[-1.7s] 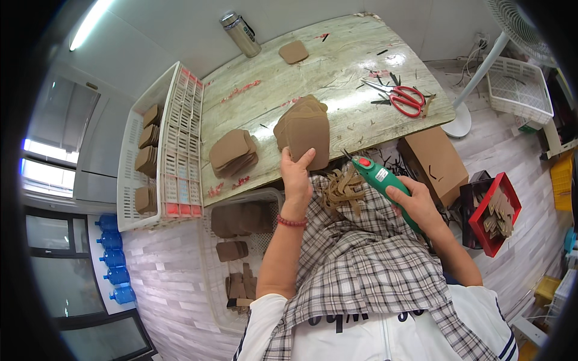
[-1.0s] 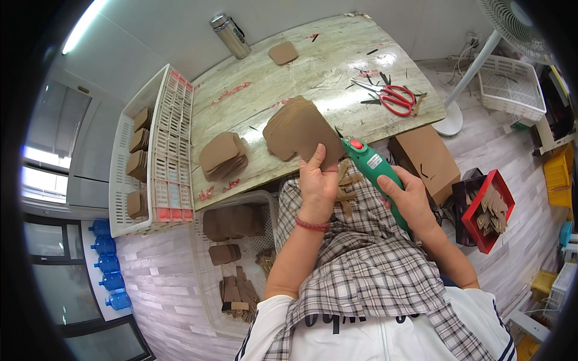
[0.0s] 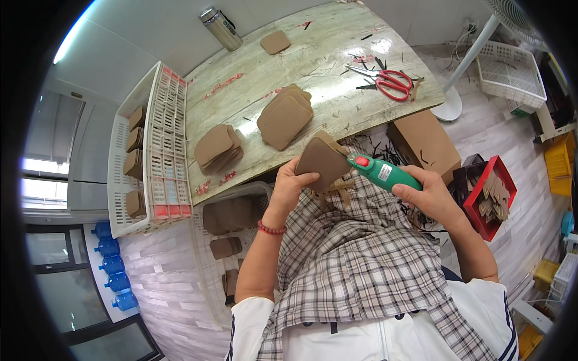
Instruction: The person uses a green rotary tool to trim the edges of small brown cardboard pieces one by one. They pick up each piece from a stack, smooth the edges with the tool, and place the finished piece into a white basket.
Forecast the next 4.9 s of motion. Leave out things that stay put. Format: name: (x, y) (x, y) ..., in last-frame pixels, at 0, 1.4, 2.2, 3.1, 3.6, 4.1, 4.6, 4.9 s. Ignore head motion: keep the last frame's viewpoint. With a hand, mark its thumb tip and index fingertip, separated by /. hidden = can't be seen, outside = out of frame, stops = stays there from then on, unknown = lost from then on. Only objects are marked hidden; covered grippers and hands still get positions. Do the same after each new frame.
green electric cutting tool: (387, 175) (378, 192) (362, 189) (340, 180) (357, 164) (373, 167) (374, 166) (369, 158)
brown cardboard piece: (322, 162) (307, 193) (324, 205) (302, 194) (205, 145) (212, 146) stops
brown cardboard piece: (283, 120) (283, 120) (283, 120) (283, 120) (283, 120) (283, 120) (290, 130) (289, 123)
left hand: (317, 175)/(318, 155) (300, 184)/(296, 177) (323, 196)/(321, 187) (297, 183)/(297, 176) (193, 142)/(193, 138) (282, 139)/(266, 122) (293, 137)/(282, 132) (293, 129)/(284, 119)
right hand: (395, 189)/(394, 179) (388, 201)/(388, 201) (370, 198)/(369, 196) (347, 190)/(347, 184) (365, 174)/(362, 170) (380, 178)/(378, 176) (379, 176)/(377, 172) (374, 169)/(372, 168)

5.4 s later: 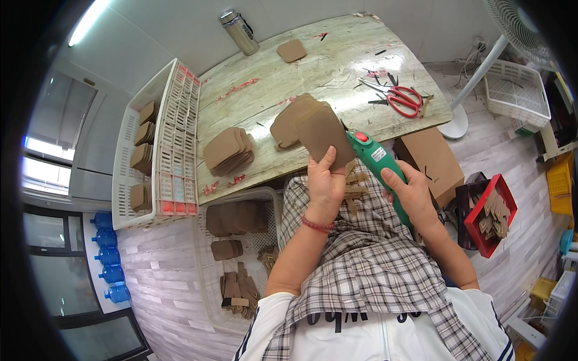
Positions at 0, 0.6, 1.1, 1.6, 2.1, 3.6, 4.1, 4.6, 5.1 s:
green electric cutting tool: (380, 161) (394, 172) (386, 184) (387, 189) (379, 198) (377, 200) (374, 187) (379, 186) (379, 185)
brown cardboard piece: (325, 138) (329, 157) (338, 180) (323, 187) (313, 197) (309, 198) (221, 148) stops
brown cardboard piece: (288, 124) (288, 124) (288, 124) (288, 124) (288, 124) (288, 124) (288, 124) (288, 124) (310, 132)
left hand: (331, 147)/(323, 133) (325, 168)/(324, 150) (332, 190)/(333, 170) (314, 189)/(311, 178) (307, 189)/(304, 180) (306, 190)/(297, 179) (207, 147)/(206, 145) (287, 135)/(273, 119) (300, 146)/(286, 139)
right hand: (384, 171)/(381, 169) (400, 182)/(396, 180) (392, 195)/(391, 191) (394, 197)/(391, 199) (388, 206)/(385, 206) (384, 210)/(382, 204) (379, 196)/(376, 193) (385, 197)/(383, 192) (385, 196)/(385, 196)

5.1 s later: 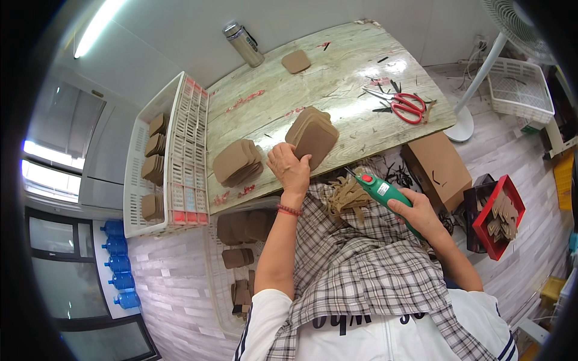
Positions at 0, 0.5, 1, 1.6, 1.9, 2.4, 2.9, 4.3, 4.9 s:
green electric cutting tool: (385, 193) (388, 181) (385, 178) (391, 165) (400, 173) (395, 191) (392, 197) (383, 204) (379, 196)
brown cardboard piece: (315, 144) (311, 139) (321, 143) (344, 156) (339, 164) (341, 184) (334, 198) (315, 208) (222, 164)
left hand: (307, 157)/(293, 150) (316, 150)/(308, 139) (326, 150)/(318, 140) (349, 167)/(341, 153) (340, 175)/(334, 158) (334, 194)/(335, 176) (324, 199)/(323, 187) (310, 200)/(304, 185) (210, 160)/(206, 158)
right hand: (390, 203)/(391, 203) (392, 191)/(390, 189) (391, 187)/(388, 189) (396, 174)/(391, 176) (408, 183)/(403, 184) (401, 202)/(400, 197) (399, 206)/(397, 206) (389, 212)/(388, 207) (386, 204)/(385, 202)

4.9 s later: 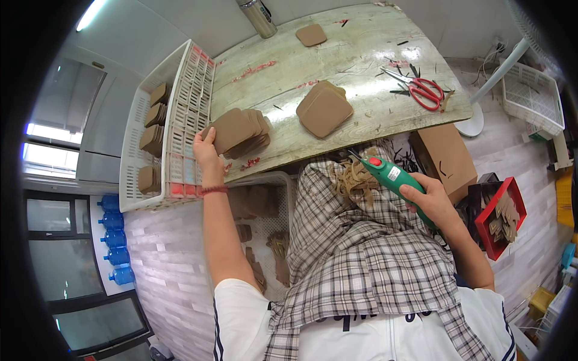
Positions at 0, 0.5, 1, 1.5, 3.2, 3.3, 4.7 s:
green electric cutting tool: (396, 179) (405, 178) (404, 176) (408, 164) (413, 182) (412, 182) (397, 193)
brown cardboard piece: (325, 112) (325, 112) (335, 117) (335, 114) (358, 167) (359, 168) (350, 192)
left hand: (217, 126)/(213, 124) (323, 127)/(306, 107) (327, 127)/(315, 124) (336, 122)/(325, 110) (347, 175)/(350, 157) (350, 178)/(352, 159) (345, 183)/(343, 175)
right hand: (403, 188)/(400, 186) (409, 189)/(407, 184) (409, 187)/(408, 184) (412, 174)/(409, 174) (421, 197)/(421, 188) (419, 197)/(419, 188) (406, 203)/(403, 202)

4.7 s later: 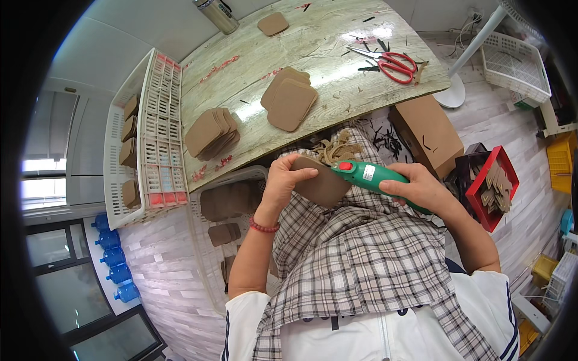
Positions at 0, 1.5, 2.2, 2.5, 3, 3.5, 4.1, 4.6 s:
green electric cutting tool: (372, 176) (375, 161) (379, 163) (381, 162) (375, 142) (373, 141) (384, 127) (394, 158)
brown cardboard piece: (321, 181) (200, 134) stops
brown cardboard piece: (292, 104) (292, 104) (292, 104) (294, 108) (290, 103) (300, 104) (328, 122) (325, 143)
left hand: (316, 171)/(313, 164) (183, 133)/(174, 132) (292, 119)/(271, 106) (292, 117)/(274, 112) (295, 111)/(282, 101) (306, 112)/(295, 102) (335, 134)/(324, 118) (319, 156)/(320, 138)
right hand: (382, 185)/(380, 184) (383, 171)/(382, 167) (386, 175)/(386, 167) (387, 175)/(387, 165) (380, 154)/(379, 149) (378, 153)/(374, 151) (391, 137)/(386, 139) (401, 171)/(399, 164)

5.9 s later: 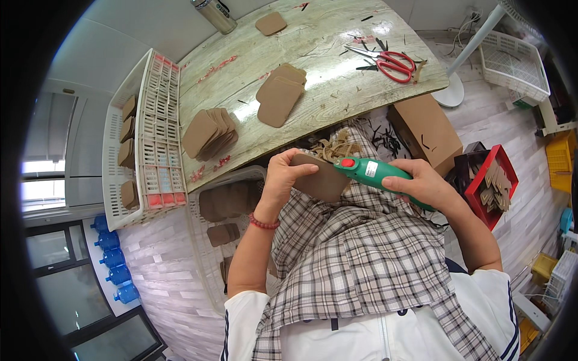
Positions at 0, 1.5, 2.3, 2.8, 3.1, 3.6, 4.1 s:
green electric cutting tool: (375, 173) (369, 153) (366, 141) (392, 135) (393, 137) (377, 144) (374, 139)
brown cardboard piece: (319, 178) (277, 131) (303, 121) (191, 133) (194, 133) stops
brown cardboard piece: (280, 102) (280, 102) (280, 102) (280, 102) (280, 102) (280, 105) (294, 94)
left hand: (316, 168)/(311, 160) (283, 137)/(274, 128) (315, 128)/(303, 117) (183, 139)/(178, 125) (211, 119)/(197, 109) (284, 117)/(265, 117) (299, 106)/(295, 99)
right hand: (384, 182)/(383, 180) (375, 163)/(375, 160) (372, 153)/(371, 151) (399, 145)/(395, 147) (398, 148)/(394, 148) (383, 156)/(381, 153) (379, 150)/(377, 149)

